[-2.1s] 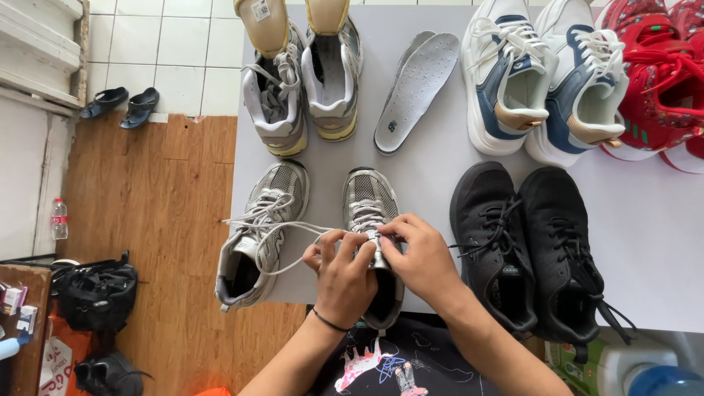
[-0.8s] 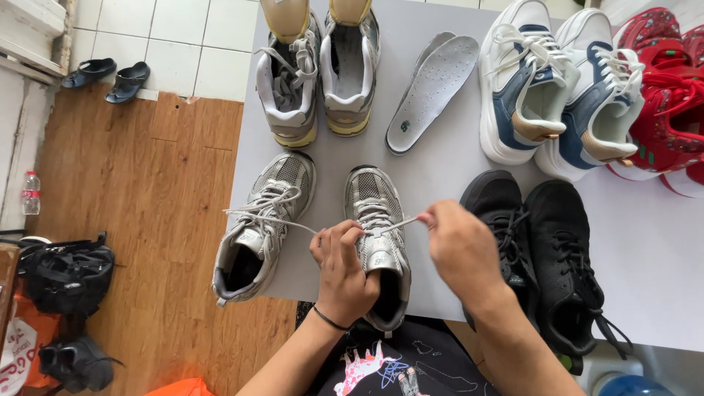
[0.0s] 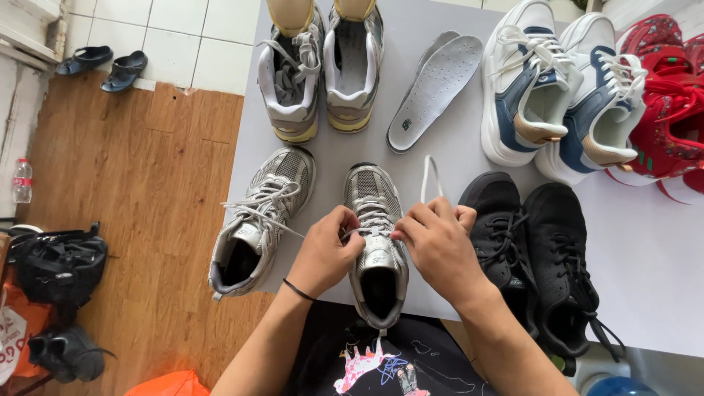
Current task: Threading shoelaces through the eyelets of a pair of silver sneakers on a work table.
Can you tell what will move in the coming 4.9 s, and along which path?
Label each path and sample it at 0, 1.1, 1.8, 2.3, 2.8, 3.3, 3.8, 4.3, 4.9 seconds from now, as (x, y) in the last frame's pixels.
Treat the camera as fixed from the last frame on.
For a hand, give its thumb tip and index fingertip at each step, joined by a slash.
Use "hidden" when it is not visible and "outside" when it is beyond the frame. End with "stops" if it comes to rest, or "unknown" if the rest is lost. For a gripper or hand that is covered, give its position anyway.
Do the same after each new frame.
light gray shoelace: (376, 227) (380, 233) (377, 236) (384, 230) (391, 223) (391, 221) (368, 253) (364, 240) (361, 251)
left hand: (357, 234)/(355, 227) (349, 269)/(335, 248) outside (338, 236)/(363, 239) (388, 239)/(386, 239) (388, 237)/(388, 235) (208, 391)/(246, 375) (370, 289)/(341, 269) (349, 292)/(316, 309)
right hand: (391, 229)/(401, 231) (453, 246)/(452, 249) outside (498, 189)/(491, 179) (400, 230)/(403, 222) (398, 231)/(397, 234) (394, 241)/(400, 237) (411, 221)/(401, 231) (387, 241)/(394, 235)

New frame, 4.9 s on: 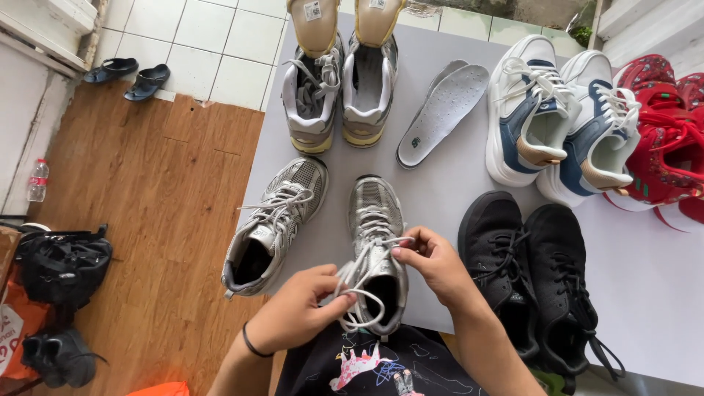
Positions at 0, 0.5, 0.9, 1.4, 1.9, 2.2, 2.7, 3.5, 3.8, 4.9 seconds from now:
light gray shoelace: (368, 259) (364, 264) (370, 267) (363, 253) (376, 250) (377, 246) (372, 246) (386, 260) (377, 245) (390, 257)
left hand: (356, 295)/(323, 310) (356, 308)/(347, 321) (295, 347)/(289, 356) (274, 328)/(265, 256) (320, 247)/(333, 238) (363, 250)/(368, 240) (366, 251)/(362, 241) (368, 260)/(361, 250) (355, 237)/(349, 235) (371, 271)/(370, 260)
right hand: (393, 251)/(400, 246) (386, 254)/(391, 228) (407, 261)/(407, 251) (401, 265)/(387, 252) (384, 357)/(384, 354) (381, 266)/(378, 262) (371, 259)/(373, 257) outside (377, 280)/(394, 265) (418, 390)/(435, 360)

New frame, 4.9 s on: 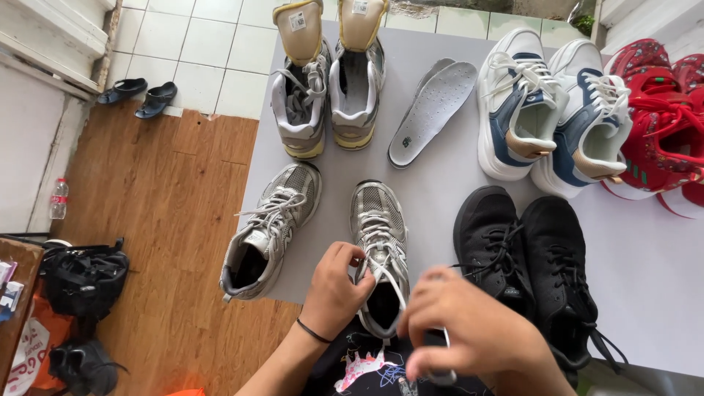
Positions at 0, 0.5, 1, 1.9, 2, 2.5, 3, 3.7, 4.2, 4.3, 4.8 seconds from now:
light gray shoelace: (380, 255) (376, 251) (378, 270) (367, 251) (370, 249) (364, 250) (361, 252) (380, 252) (386, 255) (386, 258) (389, 260)
left hand: (365, 271)/(363, 259) (364, 268)/(362, 260) (355, 294)/(346, 323) (350, 263)/(347, 261) (355, 259)/(351, 257) (361, 257)/(354, 257) (377, 272)/(369, 261) (375, 264)/(368, 261) (373, 266)/(369, 254) (374, 267)/(371, 259) (383, 276)/(376, 254)
right hand: (403, 382)/(423, 354) (389, 266)/(386, 262) (402, 250)/(397, 251) (421, 268)/(411, 248) (435, 234)/(434, 224) (372, 272)/(373, 266) (370, 269)/(369, 264) outside outside/(363, 388) (424, 374)/(379, 356) (415, 276)/(427, 286)

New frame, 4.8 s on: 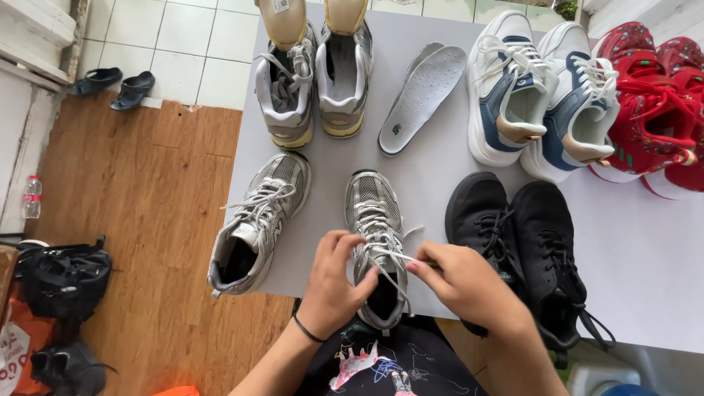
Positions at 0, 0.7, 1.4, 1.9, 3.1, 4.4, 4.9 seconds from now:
silver mesh sneaker: (376, 249) (378, 252) (379, 248) (379, 247) (378, 251) (362, 252) (362, 265)
light gray shoelace: (383, 250) (403, 230) (394, 230) (393, 231) (361, 259) (324, 269) (318, 389)
left hand: (377, 266)/(370, 244) (363, 213)/(355, 202) (388, 263)/(384, 256) (388, 258)/(384, 255) (75, 340)/(91, 330) (82, 330)/(91, 318) (196, 346)/(218, 332)
right hand: (409, 265)/(421, 275) (550, 292)/(539, 277) (393, 245)/(399, 237) (391, 252)/(395, 251) (397, 263)/(400, 255) (372, 298)/(390, 267) (486, 358)/(467, 331)

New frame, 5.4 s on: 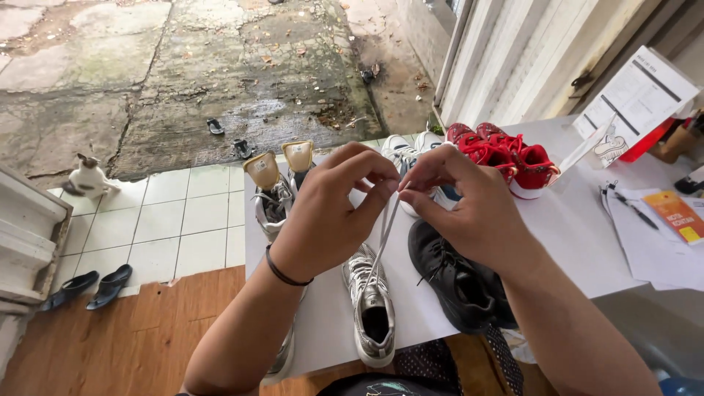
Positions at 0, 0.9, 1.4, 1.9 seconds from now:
light gray shoelace: (378, 252) (357, 243) (353, 288) (347, 280)
left hand: (390, 182)/(398, 182) (323, 164)/(330, 158) (287, 310)/(293, 307) (297, 271)/(291, 252)
right hand: (402, 196)/(413, 178) (360, 275)/(354, 273) (379, 278)/(363, 279) (366, 283)/(360, 279)

